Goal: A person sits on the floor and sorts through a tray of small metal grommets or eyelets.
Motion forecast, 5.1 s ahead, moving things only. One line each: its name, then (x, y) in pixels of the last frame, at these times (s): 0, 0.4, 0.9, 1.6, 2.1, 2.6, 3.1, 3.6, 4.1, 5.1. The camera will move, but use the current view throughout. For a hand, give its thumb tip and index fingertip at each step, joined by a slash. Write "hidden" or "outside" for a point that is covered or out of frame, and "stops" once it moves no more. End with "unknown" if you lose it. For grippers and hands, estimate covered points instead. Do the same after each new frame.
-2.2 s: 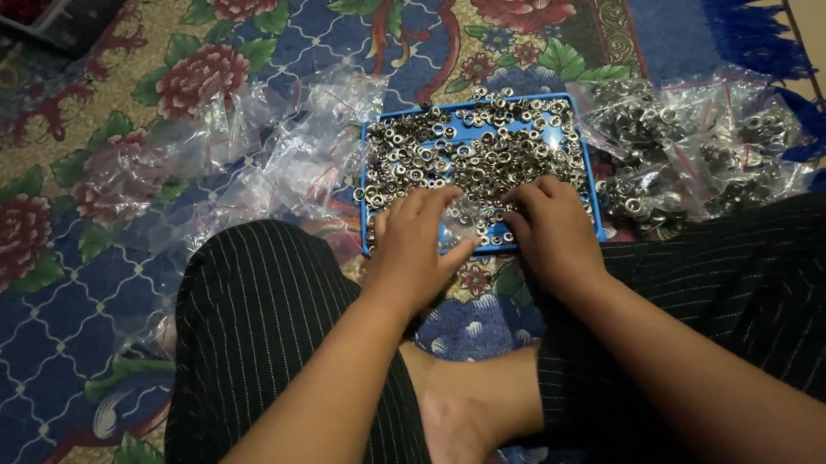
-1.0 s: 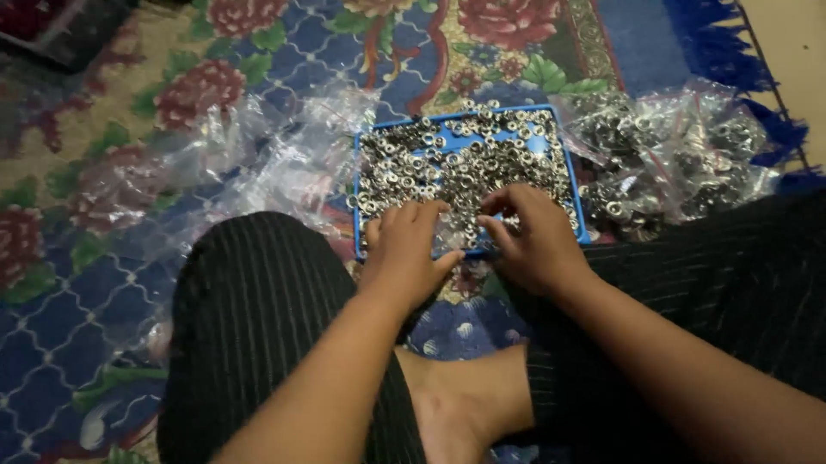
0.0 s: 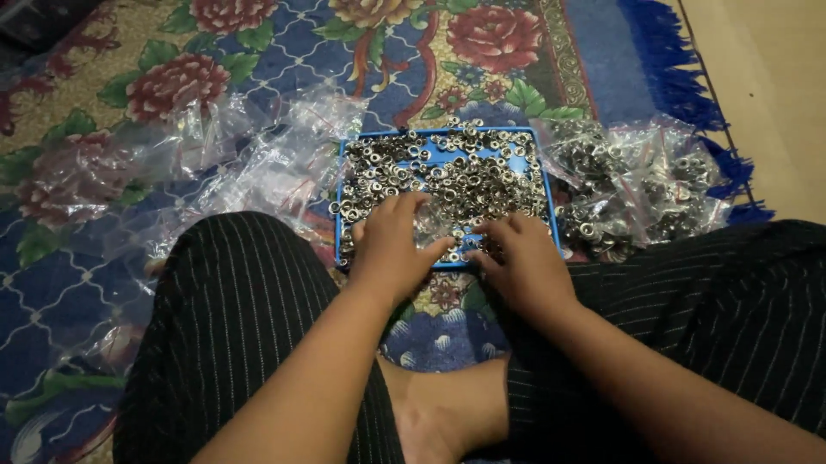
small clear plastic bag: (432, 223) (447, 232) (455, 245) (449, 238) (456, 253) (441, 230) (455, 244) (452, 243) (445, 239) (441, 232)
left hand: (450, 244)/(427, 201) (460, 254)/(442, 211) (459, 269)/(453, 221) (458, 260)/(444, 217) (467, 277)/(462, 228) (457, 248)/(440, 207) (463, 274)/(451, 223) (461, 268)/(451, 219) (456, 260)/(440, 214) (456, 252)/(437, 208)
right hand: (477, 259)/(478, 236) (486, 242)/(485, 233) (470, 239)/(472, 226) (480, 247)/(483, 240) (467, 249)/(462, 242) (478, 261)/(479, 253) (485, 240)/(484, 223) (480, 243)/(484, 224) (481, 257)/(483, 242) (493, 245)/(492, 237)

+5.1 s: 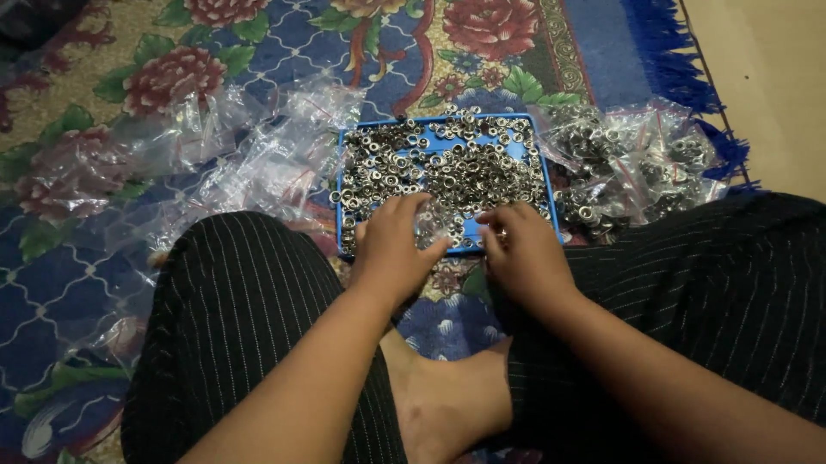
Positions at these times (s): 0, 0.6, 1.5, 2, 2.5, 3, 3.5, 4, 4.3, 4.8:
small clear plastic bag: (431, 224) (443, 230) (451, 236) (448, 236) (446, 237) (446, 239) (452, 249) (454, 252) (448, 246) (448, 239)
left hand: (446, 244)/(426, 201) (454, 252)/(435, 207) (456, 268)/(445, 212) (457, 266)/(447, 211) (457, 269)/(443, 214) (456, 269)/(444, 215) (460, 284)/(454, 228) (462, 286)/(457, 230) (461, 277)/(452, 224) (459, 267)/(444, 216)
right hand: (484, 237)/(482, 228) (463, 259)/(463, 240) (469, 228)/(474, 221) (479, 239)/(482, 227) (494, 242)/(494, 236) (504, 239)/(495, 228) (474, 246)/(475, 213) (484, 237)/(478, 222) (491, 252)/(487, 238) (500, 248)/(495, 242)

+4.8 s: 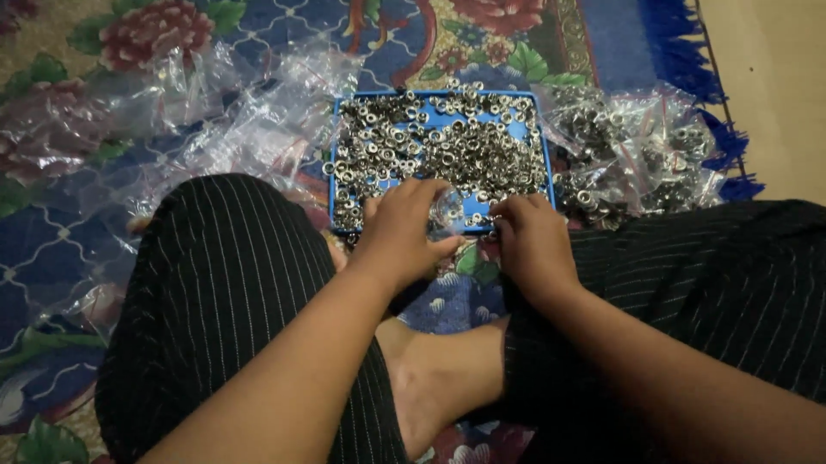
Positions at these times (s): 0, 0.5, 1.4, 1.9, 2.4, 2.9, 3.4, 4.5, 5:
right hand: (498, 226)/(494, 220) (506, 230)/(497, 218) (466, 231)/(465, 217) (486, 225)/(489, 213) (493, 219)/(495, 219) (480, 211)/(480, 203) (483, 215)/(487, 201) (478, 208)/(485, 202) (469, 209)/(471, 207)

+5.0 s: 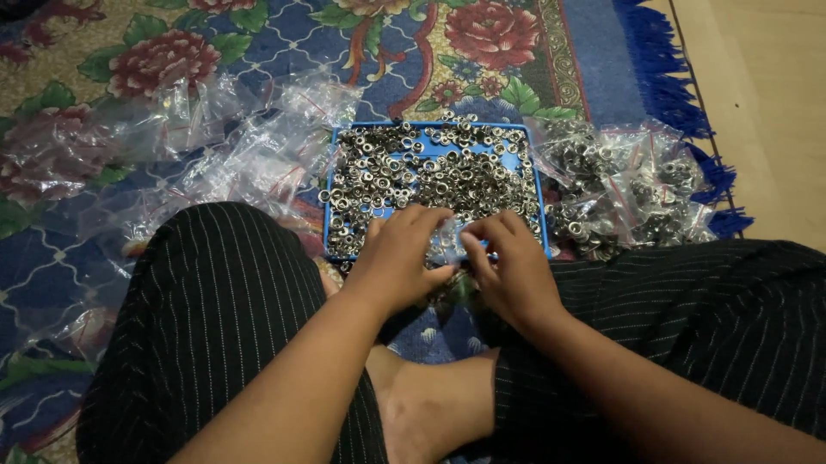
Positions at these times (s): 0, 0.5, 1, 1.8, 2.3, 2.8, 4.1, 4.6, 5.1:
right hand: (463, 240)/(465, 238) (464, 259)/(470, 251) (465, 258)/(472, 241) (474, 243)/(474, 232) (472, 241)/(481, 228) (473, 262)/(476, 256) (475, 242)/(479, 231) (470, 247)/(481, 227) (478, 257)/(470, 249)

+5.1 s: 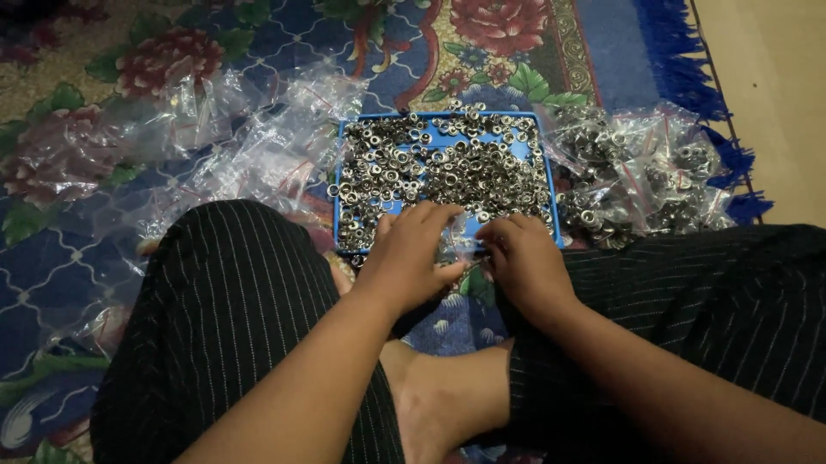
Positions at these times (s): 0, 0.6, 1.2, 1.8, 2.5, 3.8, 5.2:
left hand: (463, 270)/(459, 212) (459, 266)/(455, 210) (457, 266)/(454, 209) (456, 263)/(452, 208) (479, 262)/(462, 203) (478, 269)/(464, 218) (474, 268)/(462, 216)
right hand: (489, 249)/(480, 241) (494, 248)/(484, 238) (489, 248)/(480, 237) (507, 243)/(499, 237) (474, 223)/(471, 201) (514, 225)/(511, 211) (509, 237)/(514, 226)

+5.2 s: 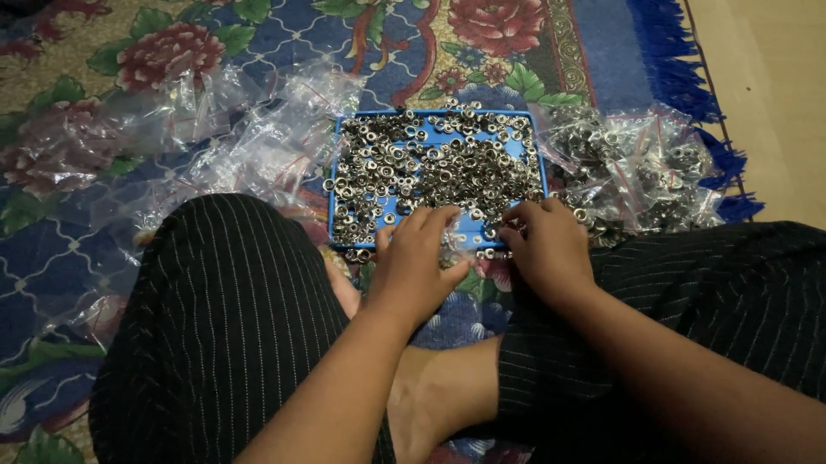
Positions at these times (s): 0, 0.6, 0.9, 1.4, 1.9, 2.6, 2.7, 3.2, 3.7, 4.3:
small clear plastic bag: (454, 241) (454, 248) (454, 253) (462, 258) (460, 252) (455, 229) (454, 226) (459, 235) (441, 205) (447, 216)
left hand: (467, 265)/(456, 213) (464, 276)/(456, 220) (465, 279)/(455, 224) (466, 286)/(462, 229) (468, 279)/(455, 222) (467, 255)/(451, 198) (467, 253)/(449, 196) (472, 263)/(458, 206) (454, 237)/(441, 174) (455, 245)/(453, 181)
right hand: (502, 235)/(508, 225) (494, 241)/(496, 222) (492, 239)/(495, 230) (481, 250)/(484, 238) (490, 237)/(488, 232) (506, 236)/(503, 224) (506, 230)/(502, 216) (487, 220)/(489, 205) (487, 229)/(482, 218) (474, 218)/(479, 207)

